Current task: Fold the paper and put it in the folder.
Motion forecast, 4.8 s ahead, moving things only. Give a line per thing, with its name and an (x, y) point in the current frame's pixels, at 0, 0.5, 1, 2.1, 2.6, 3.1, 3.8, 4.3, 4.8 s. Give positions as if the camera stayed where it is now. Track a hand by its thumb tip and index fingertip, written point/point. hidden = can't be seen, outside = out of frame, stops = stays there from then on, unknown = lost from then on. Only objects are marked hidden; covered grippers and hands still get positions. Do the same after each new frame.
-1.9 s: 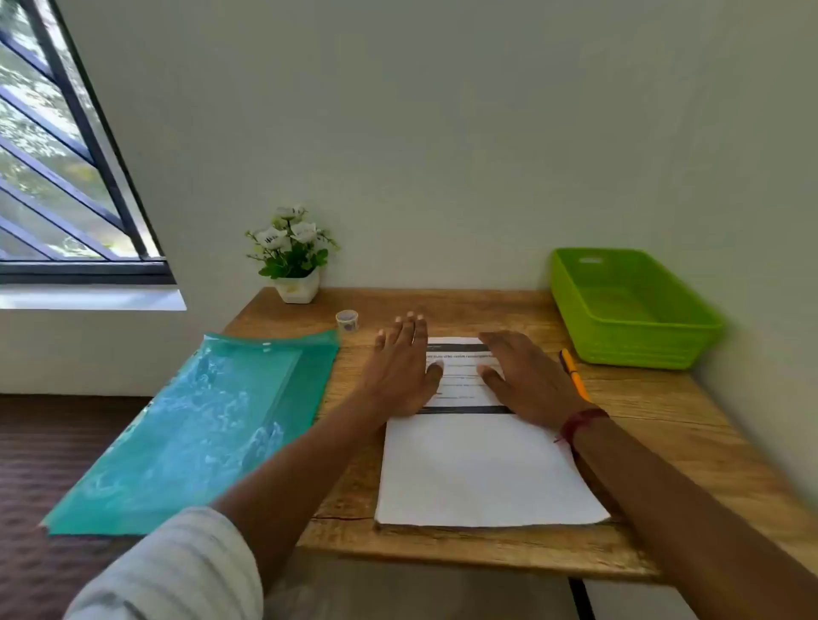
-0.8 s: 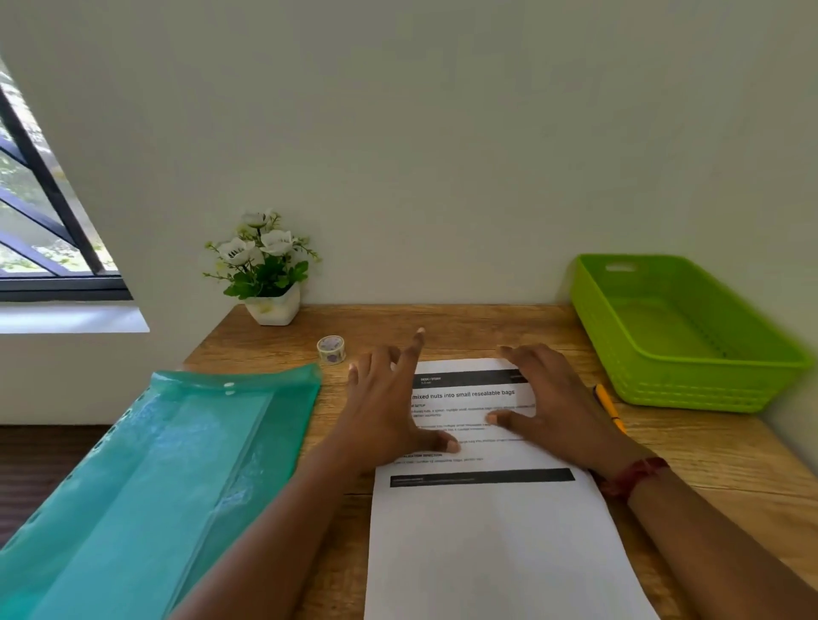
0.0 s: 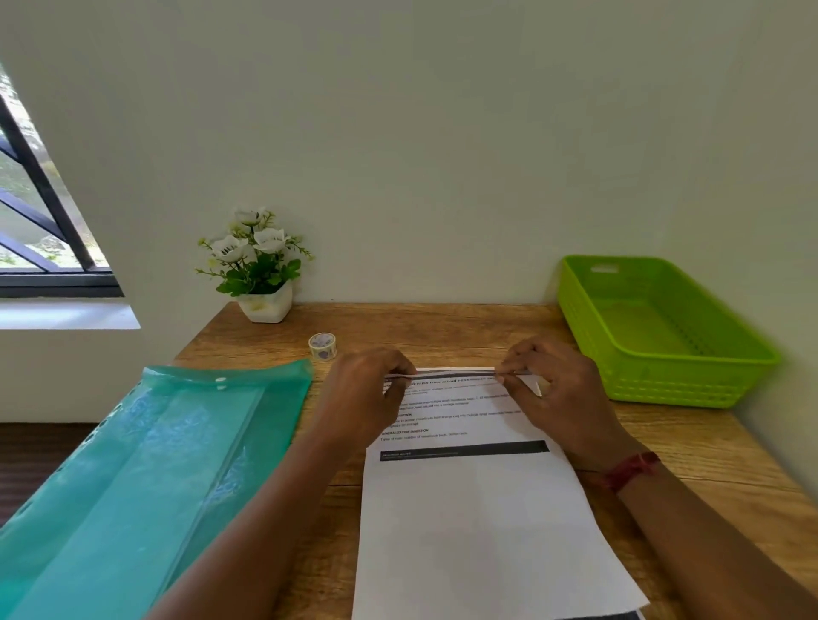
white printed paper sheet: (473, 473) (467, 502) (469, 506) (472, 492) (472, 491) (480, 473) (464, 437) (454, 442) (456, 455)
left hand: (405, 375)/(416, 366) (427, 408)/(439, 383) (443, 439)/(434, 390) (438, 425)/(414, 383) (432, 427)/(397, 383) (432, 415)/(405, 376) (396, 364)/(394, 358) (398, 400)/(402, 386) (441, 424)/(432, 378)
right hand: (504, 373)/(503, 365) (489, 415)/(474, 392) (459, 447)/(450, 397) (487, 422)/(479, 398) (487, 425)/(487, 373) (496, 390)/(495, 373) (502, 369)/(511, 359) (501, 408)/(487, 393) (457, 436)/(461, 384)

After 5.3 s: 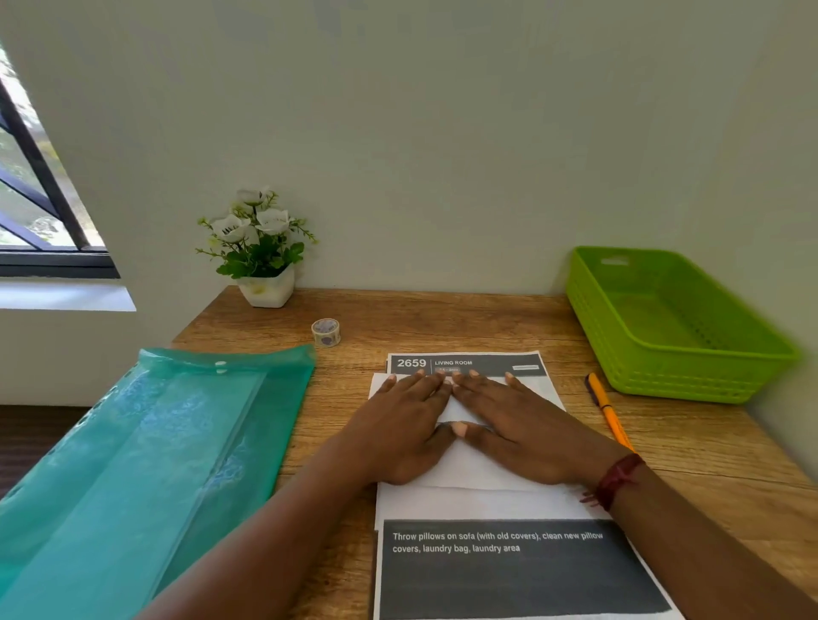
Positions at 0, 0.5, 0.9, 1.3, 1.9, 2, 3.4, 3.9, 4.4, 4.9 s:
white printed paper sheet: (458, 454) (467, 434) (465, 434) (466, 438) (463, 426) (464, 426) (455, 402) (458, 404) (460, 408) (454, 423)
left hand: (456, 422)/(449, 375) (437, 418)/(411, 368) (427, 424)/(410, 364) (425, 427)/(405, 368) (417, 402)/(405, 353) (414, 402)/(403, 356) (406, 391)/(418, 376) (448, 417)/(455, 378) (442, 425)/(434, 377) (426, 441)/(405, 381)
right hand: (461, 426)/(449, 374) (498, 414)/(496, 374) (494, 416)/(493, 367) (491, 417)/(492, 370) (490, 399)/(497, 345) (493, 393)/(497, 348) (499, 404)/(489, 367) (461, 423)/(451, 358) (482, 427)/(481, 363) (496, 417)/(492, 367)

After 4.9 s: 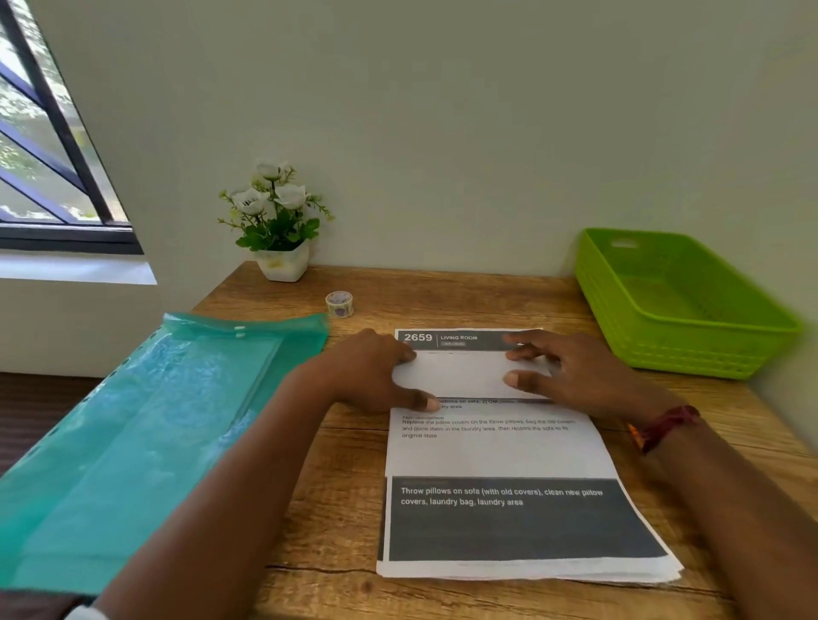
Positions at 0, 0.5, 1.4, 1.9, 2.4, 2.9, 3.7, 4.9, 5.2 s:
white printed paper sheet: (464, 375) (462, 379) (458, 390) (477, 397) stops
white envelope with yellow flap: hidden hidden hidden hidden hidden hidden hidden (225, 388) (231, 349)
teal plastic folder: (173, 428) (173, 428) (173, 428) (173, 428) (199, 433) (208, 422) (226, 413) (230, 406) (235, 413)
left hand: (436, 402)/(416, 349) (433, 396)/(421, 335) (416, 320)/(409, 322) (225, 283)/(223, 309) (159, 331)/(158, 327) (138, 333)/(139, 358) (130, 328)/(134, 368) stops
right hand: (504, 379)/(501, 337) (495, 394)/(498, 336) (484, 348)/(480, 346) (319, 336)/(315, 314) (262, 329)/(271, 316) (276, 299)/(268, 295) (253, 324)/(255, 329) (242, 313)/(247, 316) (237, 267)/(250, 274)

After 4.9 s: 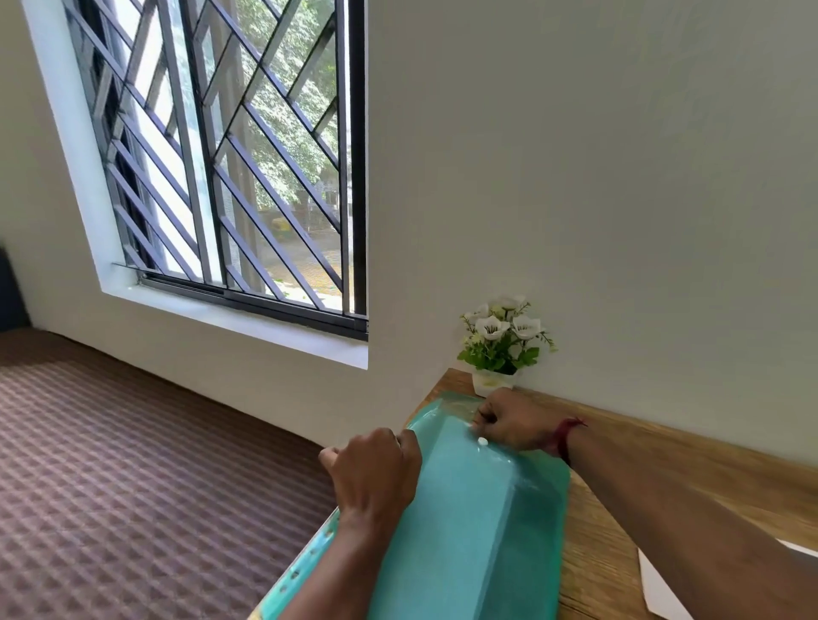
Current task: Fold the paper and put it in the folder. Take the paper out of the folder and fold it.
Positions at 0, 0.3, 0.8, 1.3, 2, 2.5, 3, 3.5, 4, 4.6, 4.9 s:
white envelope with yellow flap: (454, 511) (465, 472) (507, 400) (600, 382) (705, 497) (697, 546) (672, 544) (657, 524) (682, 519) (681, 514) (690, 508)
teal plastic folder: (441, 524) (442, 533) (438, 533) (434, 540) (410, 529) stops
left hand: (395, 432)/(387, 468) (392, 435)/(385, 471) (393, 437)/(385, 468) (391, 442)/(385, 473) (718, 452)/(694, 376) outside/(809, 473) outside/(769, 469) (761, 600)/(742, 450) (755, 606)/(798, 469) (737, 594)/(783, 462) (707, 560)/(749, 447)
right hand: (476, 435)/(485, 442) (482, 392)/(494, 401) (546, 325)/(546, 325) (720, 339)/(718, 333) outside outside (816, 537)/(814, 520) outside/(814, 523) outside outside outside

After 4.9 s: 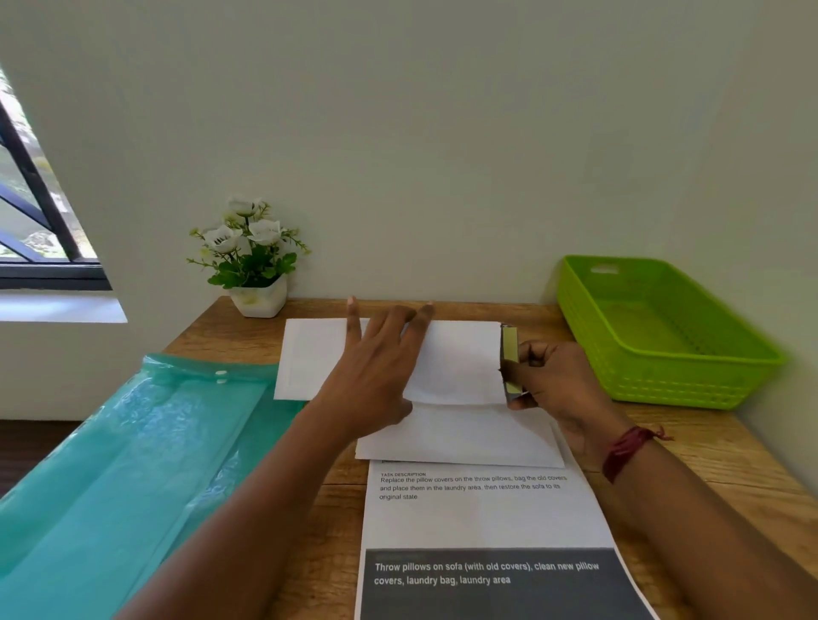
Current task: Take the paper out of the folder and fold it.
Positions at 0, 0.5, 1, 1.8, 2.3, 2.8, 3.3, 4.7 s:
white printed paper sheet: (460, 433) (460, 433) (460, 433) (460, 433) (460, 433) (446, 434) (528, 436) (525, 396)
white envelope with yellow flap: (394, 362) (405, 371) (382, 363) (387, 353) (373, 373) (310, 354) (340, 363) (336, 363)
left hand: (413, 399)/(427, 297) (442, 417)/(445, 305) (434, 400)/(420, 291) (383, 394)/(389, 298) (384, 394)/(403, 318) (313, 388)/(338, 293) (338, 398)/(370, 305) (340, 400)/(374, 300)
right hand: (491, 365)/(497, 369) (483, 372)/(487, 348) (462, 357)/(459, 359) (473, 356)/(471, 370) (496, 357)/(494, 371) (448, 449)/(447, 395) (497, 391)/(517, 402) (518, 349)/(528, 374)

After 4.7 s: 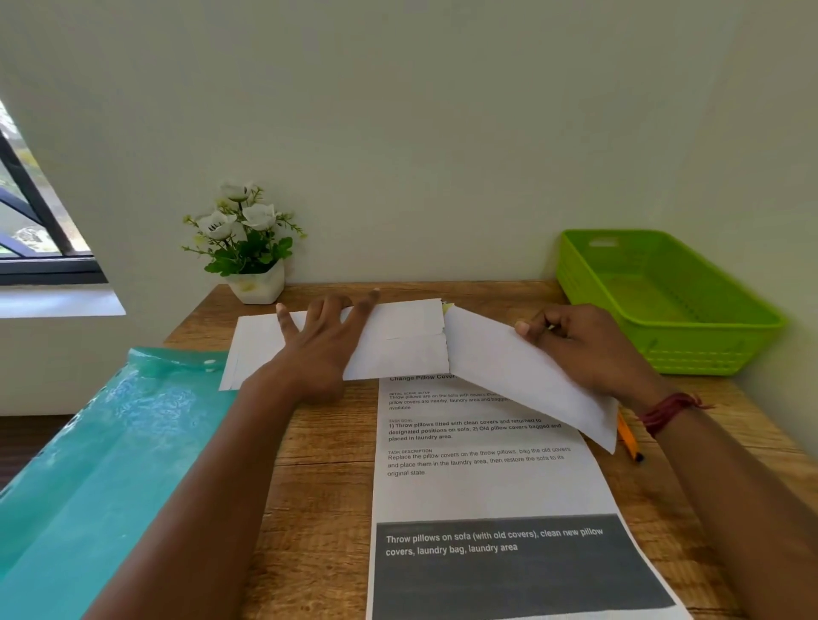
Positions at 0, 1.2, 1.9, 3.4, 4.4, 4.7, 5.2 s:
white printed paper sheet: (527, 371) (484, 334) (491, 317) hidden hidden hidden hidden
white envelope with yellow flap: (339, 345) (352, 347) (357, 337) (380, 341) (389, 415) (397, 446) (431, 461)
left hand: (344, 381)/(374, 281) (392, 375)/(376, 278) (401, 364)/(379, 274) (411, 372)/(397, 279) (432, 340)/(413, 299) (444, 353)/(433, 312) (458, 373)/(455, 343)
right hand: (518, 324)/(529, 348) (535, 318)/(557, 295) (526, 318)/(534, 304) (470, 345)/(463, 339) (494, 333)/(498, 307) (490, 339)/(489, 313) (483, 337)/(486, 317)

